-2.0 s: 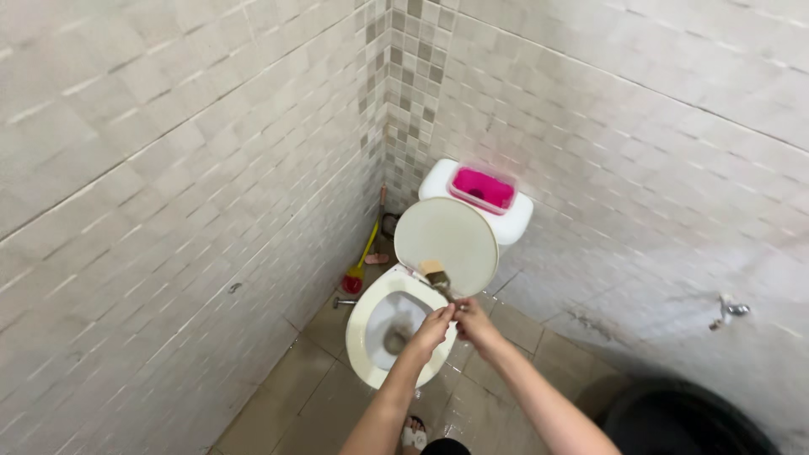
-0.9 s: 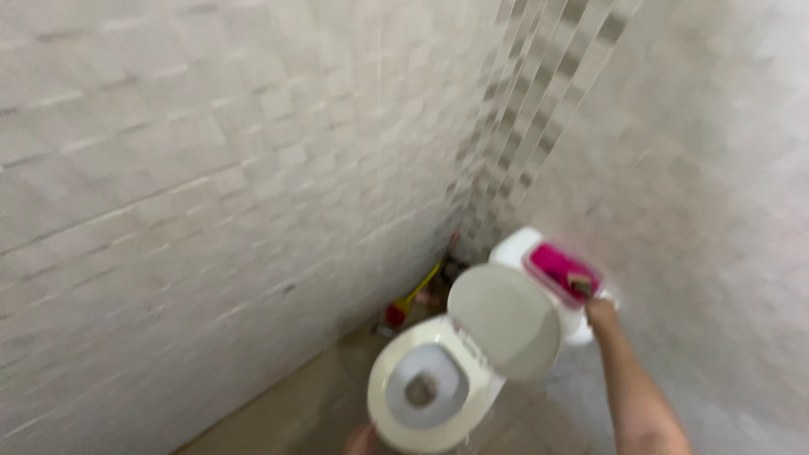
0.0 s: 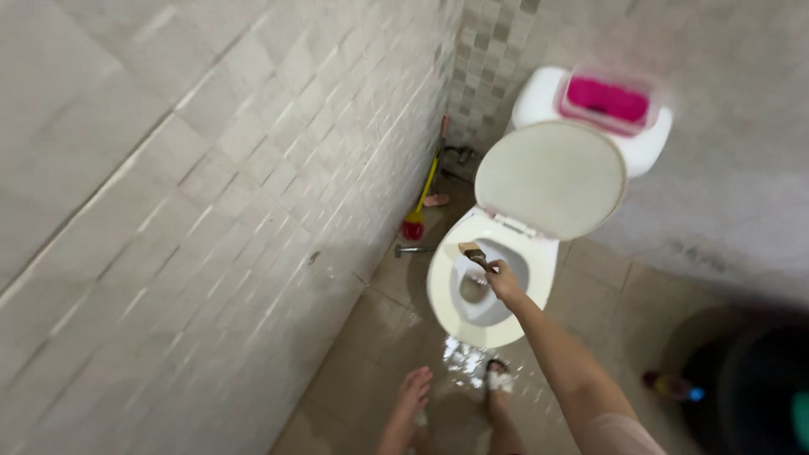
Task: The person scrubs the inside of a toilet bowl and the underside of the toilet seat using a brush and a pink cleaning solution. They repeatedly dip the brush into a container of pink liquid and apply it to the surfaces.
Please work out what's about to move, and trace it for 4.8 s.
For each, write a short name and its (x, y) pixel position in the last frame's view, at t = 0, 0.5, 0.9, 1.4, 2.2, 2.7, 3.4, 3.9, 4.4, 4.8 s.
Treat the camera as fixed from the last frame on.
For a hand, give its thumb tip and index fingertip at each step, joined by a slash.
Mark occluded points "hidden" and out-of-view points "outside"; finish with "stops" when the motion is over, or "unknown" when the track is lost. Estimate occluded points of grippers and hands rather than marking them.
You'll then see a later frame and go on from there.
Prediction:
wooden-handled paintbrush: (478, 258) (432, 296) (432, 281) (460, 343) (458, 354) (470, 360) (496, 338) (493, 326) (505, 315) (506, 301)
left hand: (422, 368)/(424, 364) (402, 367)/(410, 363) (405, 383)/(411, 378) (405, 389)/(411, 383) (427, 399)/(431, 392) (419, 399)/(424, 392) (397, 396)/(399, 390) (398, 387)/(401, 382) (412, 371)/(417, 367) (423, 366)/(425, 361)
right hand: (484, 270)/(487, 262) (440, 311)/(442, 305) (436, 300)/(436, 294) (467, 366)/(465, 352) (472, 379)/(472, 367) (486, 384)/(484, 374) (501, 360)/(501, 351) (507, 343)/(504, 329) (523, 338)/(518, 322) (521, 321)/(517, 306)

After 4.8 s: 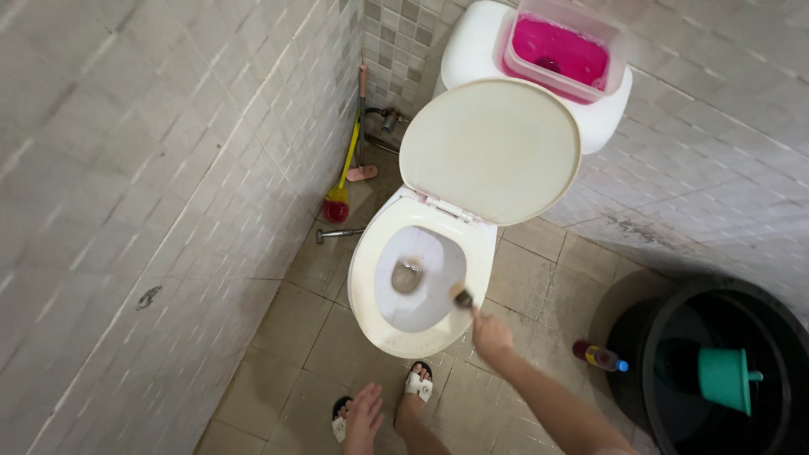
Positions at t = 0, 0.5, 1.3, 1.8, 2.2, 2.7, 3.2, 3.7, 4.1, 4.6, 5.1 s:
wooden-handled paintbrush: (464, 301) (476, 302) (400, 233) (377, 278) (382, 256) (377, 324) (472, 331) (453, 360) (415, 370) (429, 375) (453, 356)
left hand: (369, 391)/(372, 380) (369, 387)/(375, 377) (364, 386)/(372, 377) (358, 389)/(363, 381) (357, 392)/(364, 383) (357, 404)/(365, 392) (337, 429)/(344, 418) (326, 445)/(331, 434) (315, 450)/(320, 435) (311, 450)/(321, 435) (323, 436)/(329, 423)
right hand: (482, 324)/(477, 306) (488, 322)/(489, 305) (413, 254)/(414, 242) (399, 295)/(395, 279) (399, 268)/(393, 258) (404, 354)/(398, 330) (483, 356)/(484, 344) (454, 385)/(459, 369) (425, 401)/(428, 381) (432, 399)/(436, 392) (454, 377)/(459, 370)

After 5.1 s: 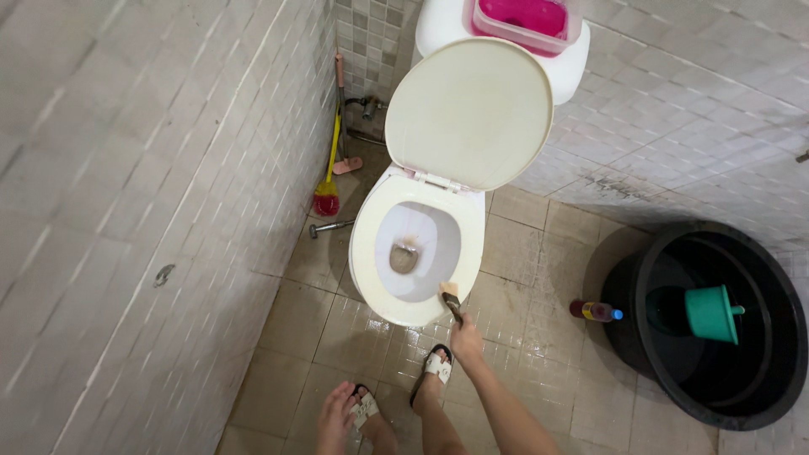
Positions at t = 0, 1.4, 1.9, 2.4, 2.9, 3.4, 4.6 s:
wooden-handled paintbrush: (453, 302) (492, 222) (484, 186) (488, 189) (494, 187) (488, 183) (491, 179)
left hand: (341, 388)/(345, 379) (388, 339)/(389, 336) (390, 338)/(391, 337) (393, 340)/(393, 334) (399, 336)/(398, 334) (402, 335)/(400, 332) (393, 339)/(393, 337)
right hand: (456, 320)/(460, 314) (498, 238)/(501, 230) (491, 199)/(491, 190) (493, 194)/(495, 194) (501, 190)/(505, 192) (491, 189)/(489, 187) (495, 183)/(499, 186)

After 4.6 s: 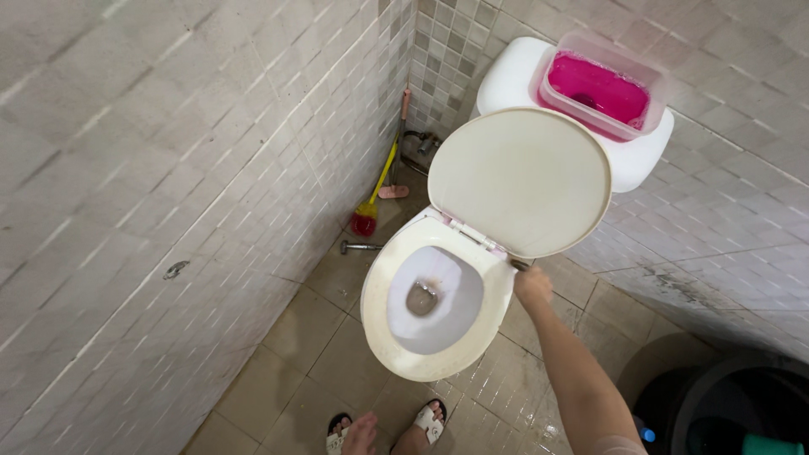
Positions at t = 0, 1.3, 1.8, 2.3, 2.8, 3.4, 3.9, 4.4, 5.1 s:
wooden-handled paintbrush: (520, 265) (520, 268) (518, 265) (516, 286) (485, 354) (407, 389) (388, 306) (384, 340) (389, 281)
left hand: (370, 410)/(372, 404) (368, 411)/(371, 404) (366, 410)/(369, 405) (360, 414)/(367, 410) (355, 422)/(361, 418) (330, 440)/(339, 432) (299, 454)/(307, 444) outside/(315, 446) (330, 417)/(331, 417)
right hand: (522, 272)/(527, 275) (519, 274)/(529, 282) (519, 266)/(529, 271) (516, 296)/(523, 299) (478, 370)/(487, 362) (397, 433)/(409, 409) (388, 325)/(395, 317) (390, 371)/(394, 348) (408, 303)/(404, 288)

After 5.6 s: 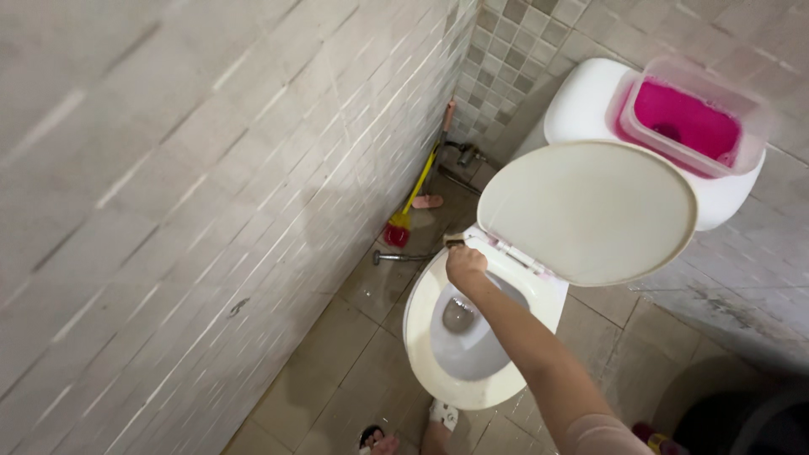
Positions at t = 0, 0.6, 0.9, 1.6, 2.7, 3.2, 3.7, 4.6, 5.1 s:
wooden-handled paintbrush: (455, 244) (469, 225) (449, 241) (468, 231) (428, 275) (489, 252) (485, 233) (508, 277) (533, 298)
left hand: (393, 419)/(390, 417) (399, 400)/(396, 399) (400, 398)/(398, 397) unknown
right hand: (457, 256)/(460, 255) (462, 241)/(472, 231) (452, 252)/(459, 246) (468, 241)/(475, 246) (439, 289)/(440, 286) (490, 266)/(497, 264) (484, 246)/(490, 248) (510, 294)/(514, 294) (538, 313)/(542, 319)

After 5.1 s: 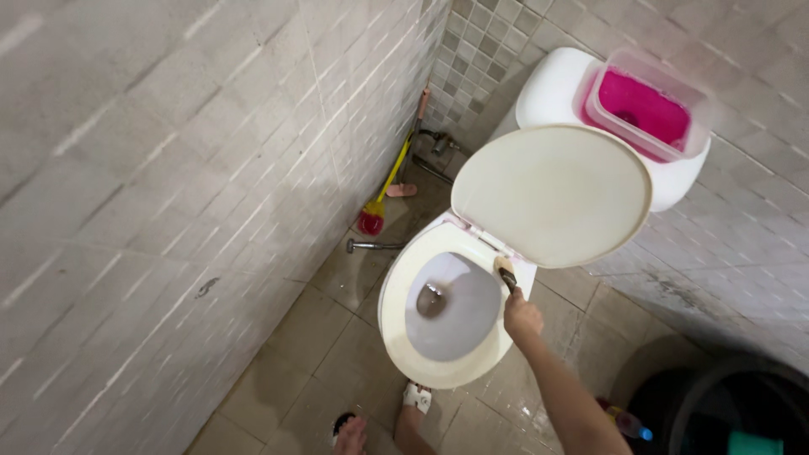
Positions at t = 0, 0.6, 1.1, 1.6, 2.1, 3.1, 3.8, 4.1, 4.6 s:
wooden-handled paintbrush: (508, 278) (460, 312) (454, 390) (468, 412) (455, 413) (488, 382) (452, 399) (492, 370) (501, 356)
left hand: (355, 411)/(357, 404) (452, 353)/(445, 336) (412, 408)/(411, 382) (392, 435)/(388, 409) (395, 438)/(392, 406) (408, 428)/(402, 406) (419, 426)/(411, 403) (423, 426)/(416, 404) (436, 410)/(430, 390)
right hand: (512, 291)/(516, 298) (465, 336)/(476, 321) (458, 419)/(461, 405) (465, 438)/(472, 431) (456, 436)/(460, 433) (494, 402)/(496, 400) (467, 420)/(461, 429) (500, 397)/(492, 405) (508, 380)/(500, 390)

